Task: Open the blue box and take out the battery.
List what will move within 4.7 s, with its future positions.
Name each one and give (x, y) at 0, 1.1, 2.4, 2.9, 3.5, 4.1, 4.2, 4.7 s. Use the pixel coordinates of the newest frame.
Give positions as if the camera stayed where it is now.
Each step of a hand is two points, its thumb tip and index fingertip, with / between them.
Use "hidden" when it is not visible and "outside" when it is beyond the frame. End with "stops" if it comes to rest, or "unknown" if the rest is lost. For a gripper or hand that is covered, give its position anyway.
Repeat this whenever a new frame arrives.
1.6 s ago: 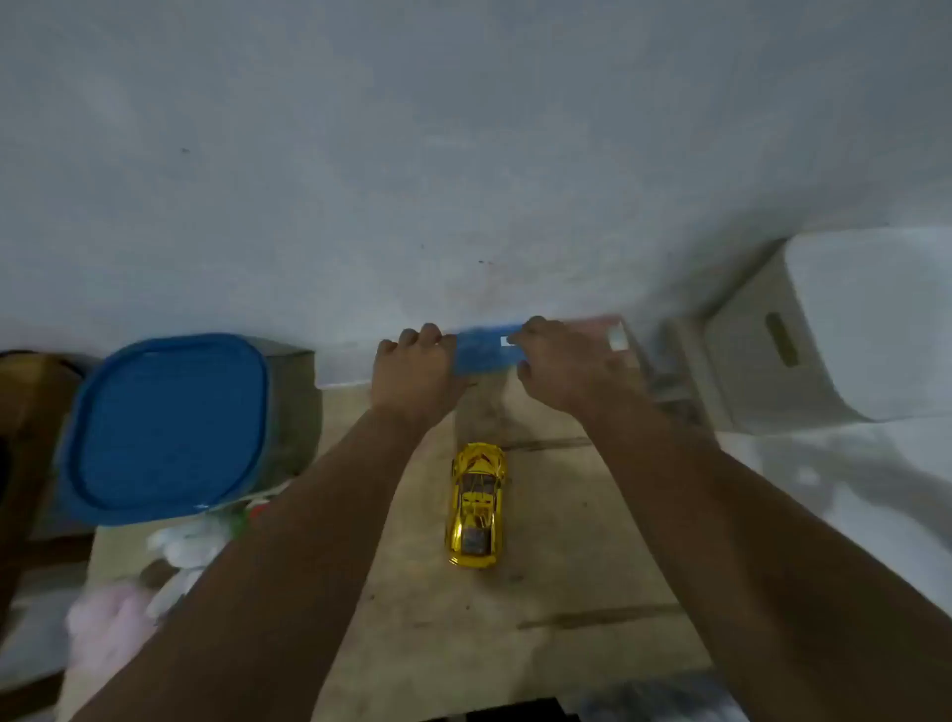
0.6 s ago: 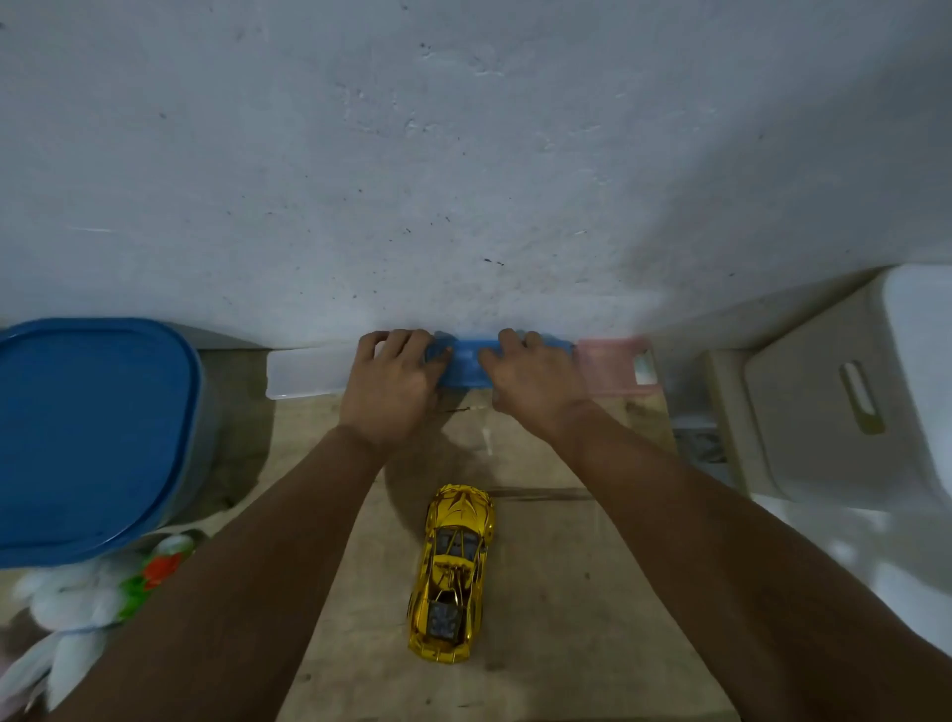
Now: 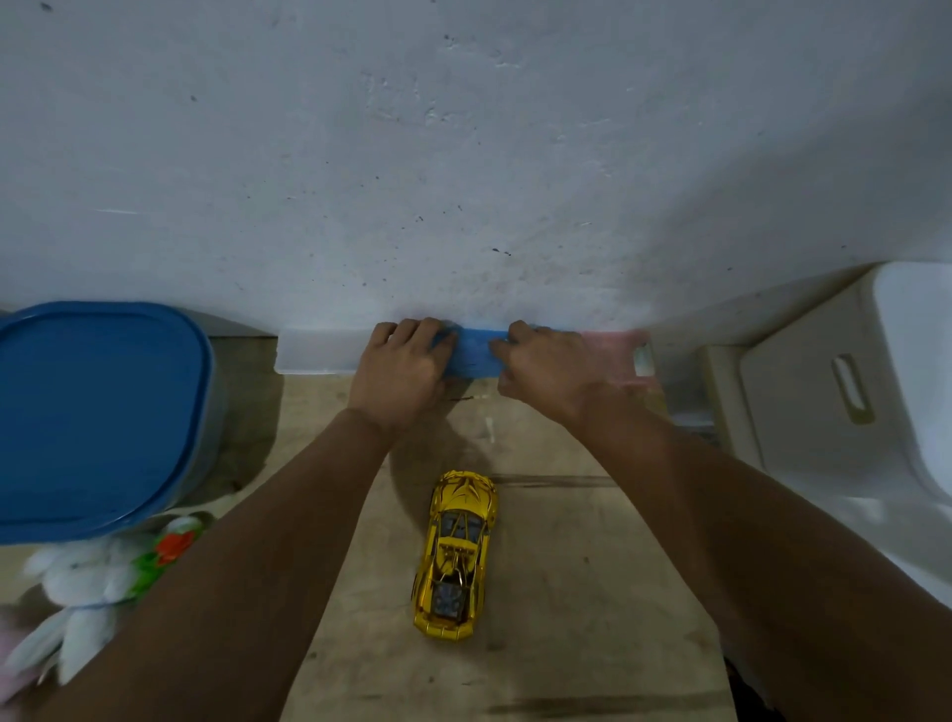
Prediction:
blue and white AA battery: hidden hidden (464, 366) (465, 371) (497, 413) (504, 430) (503, 428) (495, 415)
blue and white AA battery: hidden hidden hidden hidden hidden hidden (490, 441) (473, 455)
left hand: (435, 378)/(438, 335) (425, 338)/(438, 316) (441, 379)/(439, 326) (455, 390)/(437, 331) (448, 390)/(438, 335) (429, 385)/(432, 343) (430, 386)/(431, 348) (424, 385)/(429, 360)
right hand: (507, 372)/(501, 347) (447, 386)/(468, 357) (453, 369)/(469, 355) (450, 377)/(469, 364) (480, 415)/(500, 403) (489, 429)/(507, 419) (503, 413)/(512, 413) (509, 393)/(507, 374)

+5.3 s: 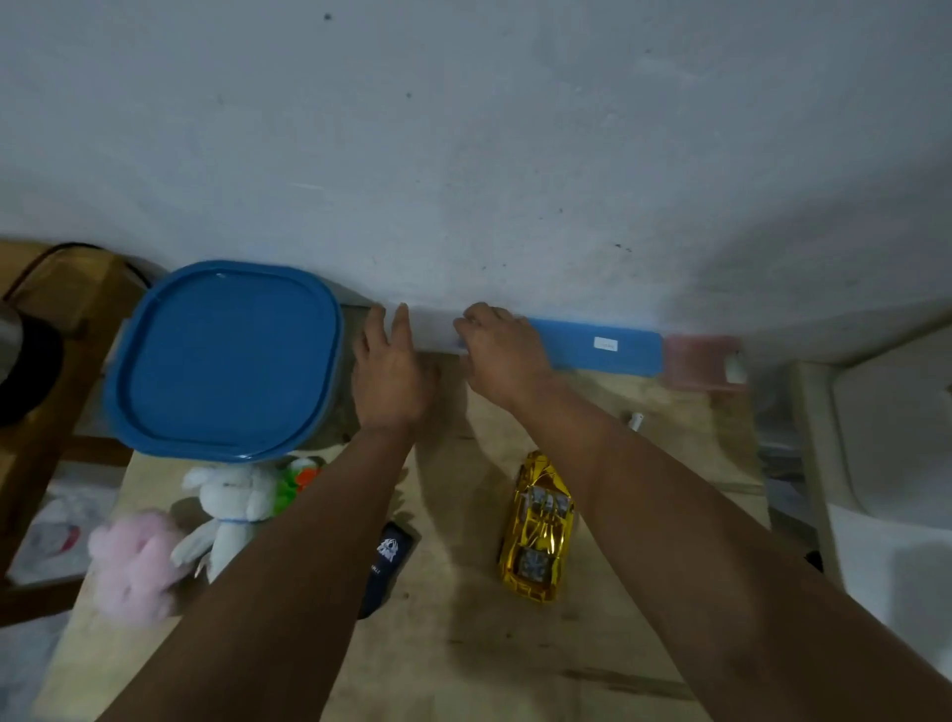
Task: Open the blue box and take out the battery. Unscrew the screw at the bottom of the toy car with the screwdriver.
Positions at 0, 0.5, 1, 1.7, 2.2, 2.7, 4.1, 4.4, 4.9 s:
clear plastic box: (433, 329) (425, 328) (423, 326) (437, 331) (452, 319) (451, 319) (452, 338) stops
gold toy car: (538, 527) (538, 527) (538, 527) (538, 527) (538, 527) (538, 527) (548, 516) (532, 519) (467, 533)
black-handled screwdriver: hidden hidden hidden (462, 345) (463, 348) (468, 338) (617, 499) (614, 494) (626, 548)
left hand: (430, 360)/(398, 311) (425, 347)/(389, 308) (430, 346)/(390, 305) (420, 341)/(371, 290) (401, 338)/(376, 287) (400, 342)/(377, 288) (587, 528)/(532, 455) (563, 524)/(514, 455) (466, 522)/(479, 499)
right hand: (471, 362)/(462, 335) (462, 350)/(459, 329) (449, 350)/(449, 321) (478, 319)/(480, 311) (464, 354)/(463, 335) (463, 349)/(458, 336) (618, 512)/(611, 478) (611, 512)/(618, 485) (638, 555)/(653, 527)

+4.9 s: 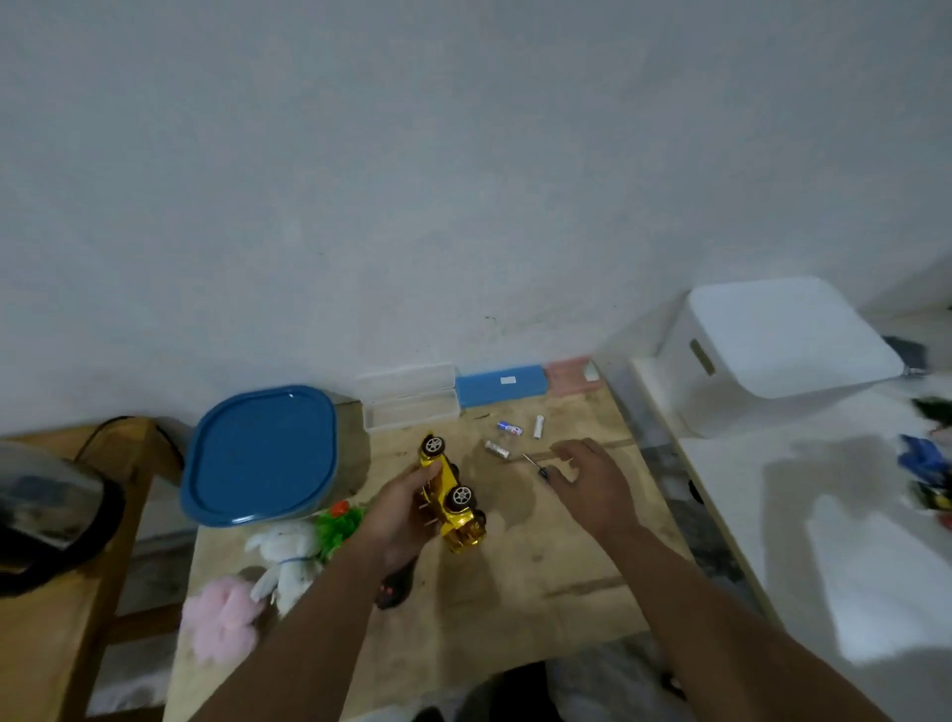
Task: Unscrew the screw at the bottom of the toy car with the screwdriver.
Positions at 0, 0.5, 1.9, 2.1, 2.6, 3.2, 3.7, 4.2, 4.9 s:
gold toy car: (451, 491) (391, 489) (426, 475) (467, 463) (476, 478) (446, 452) (385, 432) (369, 442) (367, 440)
black-handled screwdriver: (540, 470) hidden (555, 490) (555, 490) (548, 464) (540, 442) (443, 428) (419, 439) (417, 435)
left hand: (445, 469)/(452, 470) (383, 450)/(413, 447) (426, 438)/(434, 427) (469, 436)/(465, 414) (466, 459)/(468, 447) (435, 435)/(436, 416) (370, 416)/(388, 396) (354, 426)/(376, 405) (352, 422)/(374, 400)
right hand: (549, 474)/(551, 455) (404, 480)/(400, 446) (451, 465)/(441, 438) (485, 452)/(474, 430) (549, 478)/(549, 461) (535, 452)/(528, 447) (458, 433)/(429, 416) (438, 445)/(409, 422) (434, 442)/(406, 416)

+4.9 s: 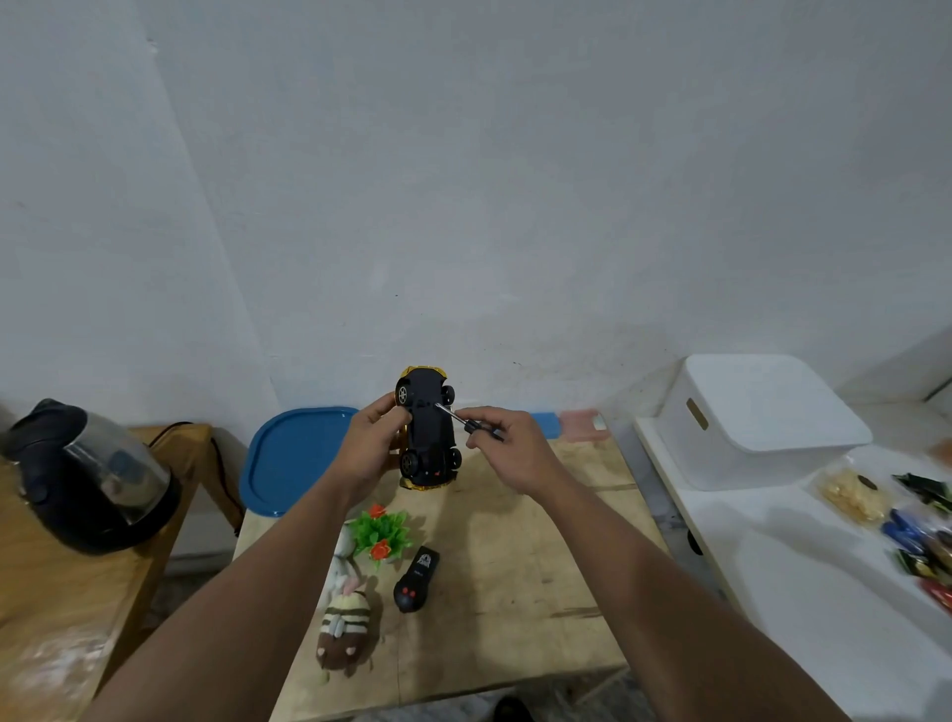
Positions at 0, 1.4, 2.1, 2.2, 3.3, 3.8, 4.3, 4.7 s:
gold toy car: (427, 427) (427, 418) (431, 434) (432, 435) (432, 437) (432, 441) (437, 446) (441, 450)
black-handled screwdriver: (470, 423) (465, 406) (465, 410) (463, 411) (457, 402) (458, 407) (462, 412) (464, 415)
left hand: (414, 415)/(433, 399) (420, 419)/(437, 380) (427, 429)/(442, 396) (423, 430)/(439, 399) (416, 424)/(431, 409) (417, 430)/(432, 413) (423, 433)/(438, 417) (425, 436)/(441, 427)
right hand: (475, 439)/(456, 415) (471, 409)/(487, 422) (474, 404)/(494, 419) (475, 406)/(495, 419) (454, 407)/(490, 409) (456, 418)/(487, 413) (461, 412)/(494, 414) (467, 416)/(492, 408)

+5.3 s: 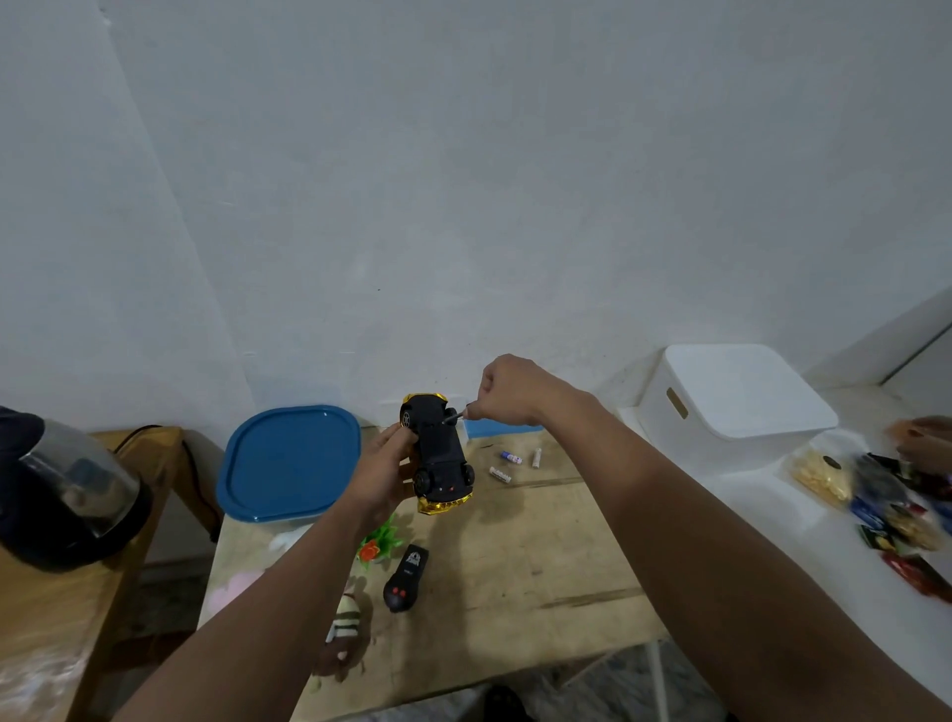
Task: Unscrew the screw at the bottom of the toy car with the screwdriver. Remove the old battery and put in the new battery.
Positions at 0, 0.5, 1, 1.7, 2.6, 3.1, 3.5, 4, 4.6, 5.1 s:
gold toy car: (437, 453) (442, 444) (464, 435) (485, 450) (488, 452) (450, 477) (445, 492) (451, 488) (450, 472) (441, 445)
black-handled screwdriver: (463, 414) (534, 435) (540, 498) (558, 486) (558, 486) (558, 486) hidden hidden hidden hidden
black battery cover: (439, 450) (439, 450) (439, 450) (482, 451) (489, 439) (507, 492) (495, 512) stops
blue and white AA battery: hidden hidden hidden hidden hidden (449, 468) (449, 468) (449, 468) (449, 468) (443, 436)
left hand: (422, 431)/(437, 436) (427, 431)/(438, 436) (446, 429)/(461, 423) (472, 440)/(480, 436) (474, 440)/(485, 435) (439, 466)/(443, 468) (433, 480)/(440, 479) (438, 480)/(449, 470) (434, 468)/(446, 456) (435, 436)/(443, 416)
right hand: (466, 412)/(493, 407) (534, 450)/(548, 449) (535, 502)/(545, 511) (493, 432)/(485, 420) (506, 423)/(501, 419) (514, 478)/(511, 477) (507, 494)/(498, 499) (510, 495)/(502, 495) (467, 457)/(461, 451) (446, 442)/(450, 440)

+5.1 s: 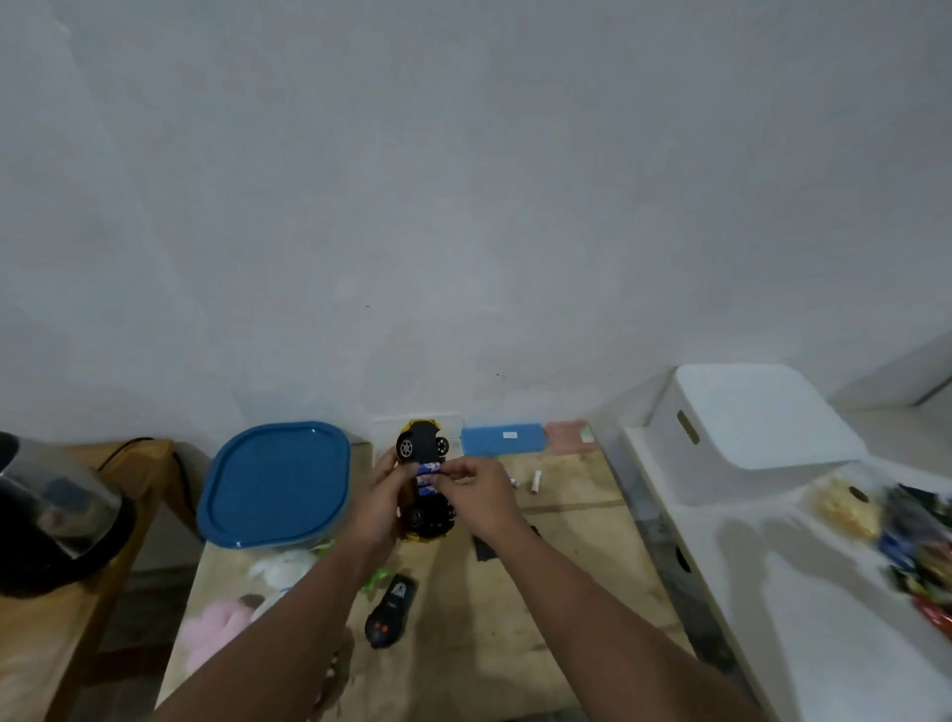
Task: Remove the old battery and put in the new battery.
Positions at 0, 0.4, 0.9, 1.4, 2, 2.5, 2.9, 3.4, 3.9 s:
gold toy car: (424, 479) (436, 475) (424, 474) (413, 472) (403, 498) (404, 538) (400, 503) (399, 489) (405, 475)
blue and white AA battery: (428, 467) (442, 460) (447, 449) (472, 482) hidden hidden hidden hidden hidden
blue and white AA battery: (425, 479) (425, 479) (425, 479) (425, 479) (408, 482) (418, 511) (431, 478) hidden hidden
blue and white AA battery: (427, 491) (427, 491) (427, 491) (427, 491) (427, 491) (427, 491) (427, 491) (427, 491) (370, 518)
left hand: (418, 470)/(427, 448) (432, 461)/(441, 438) (421, 455)/(429, 437) (400, 443)/(421, 452) (402, 463)/(426, 478) (413, 492)/(432, 511) (388, 474)/(414, 491) (396, 480)/(408, 476) (407, 457)/(412, 445)
right hand: (429, 476)/(435, 473) (451, 453)/(454, 472) (453, 447)/(458, 450) (464, 467)/(446, 455) (418, 484)/(405, 471) (425, 503)/(419, 503) (440, 460)/(441, 453) (441, 484)/(436, 491) (422, 484)/(427, 493)

